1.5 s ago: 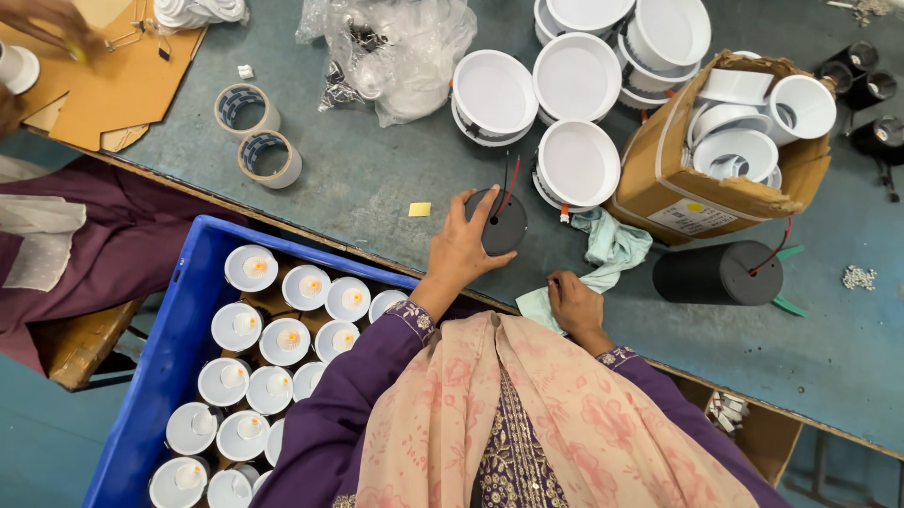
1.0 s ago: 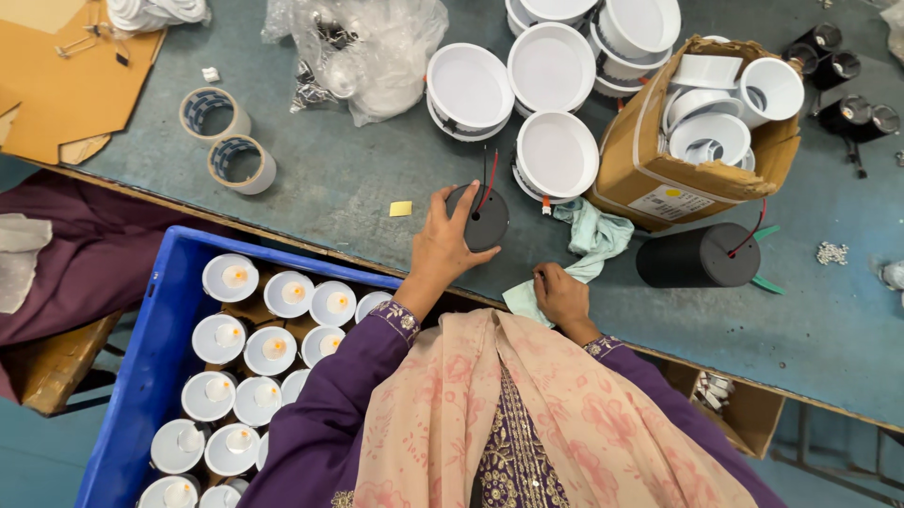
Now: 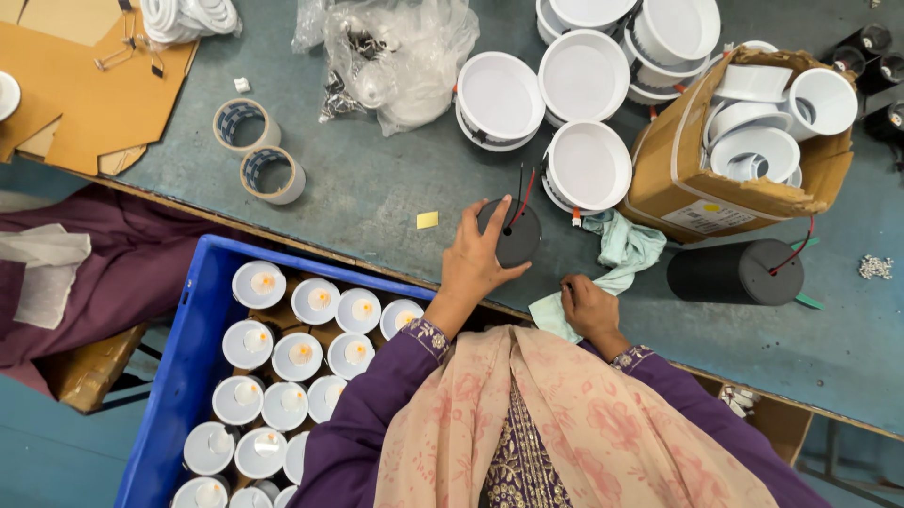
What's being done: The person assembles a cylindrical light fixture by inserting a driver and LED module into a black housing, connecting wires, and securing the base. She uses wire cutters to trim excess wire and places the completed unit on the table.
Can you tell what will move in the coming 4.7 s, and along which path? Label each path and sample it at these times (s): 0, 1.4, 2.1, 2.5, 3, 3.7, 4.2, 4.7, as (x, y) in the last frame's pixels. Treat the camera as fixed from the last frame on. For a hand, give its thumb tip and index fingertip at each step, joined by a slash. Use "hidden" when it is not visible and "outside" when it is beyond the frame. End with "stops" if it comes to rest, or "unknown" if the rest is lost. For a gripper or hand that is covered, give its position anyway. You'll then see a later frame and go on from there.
black cylindrical light fixture with wires: (734, 272) (734, 272) (734, 272) (719, 273) (671, 159) outside outside outside
left hand: (525, 267)/(508, 198) (507, 258)/(490, 189) (471, 236)/(451, 182) (414, 206)/(407, 188) (389, 187)/(361, 162) (401, 205)/(376, 185) (403, 221)/(378, 202) (403, 201)/(377, 182)
right hand: (556, 278)/(557, 273) (545, 272)/(548, 267) (728, 260)/(813, 248) (700, 268)/(783, 237) unknown

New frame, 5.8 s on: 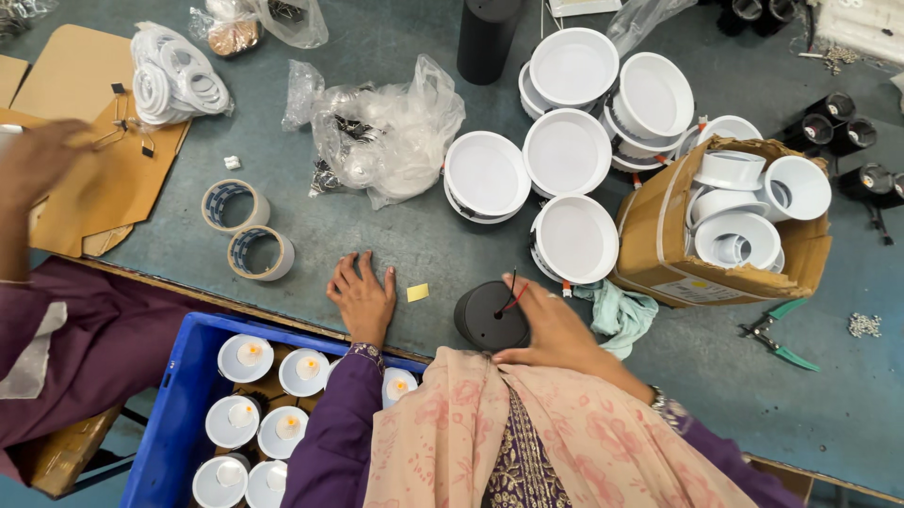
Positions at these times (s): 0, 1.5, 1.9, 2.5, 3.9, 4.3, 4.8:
black cylindrical light fixture with wires: (493, 316) hidden outside outside hidden hidden hidden
black cylindrical light fixture with wires: (487, 35) (487, 35) (487, 31) outside hidden hidden hidden
left hand: (392, 261)/(367, 242) (394, 301)/(371, 281) (393, 298)/(370, 279) (392, 297)/(368, 278) (438, 439)/(427, 414) (431, 449)/(422, 423) (428, 444)/(423, 420)

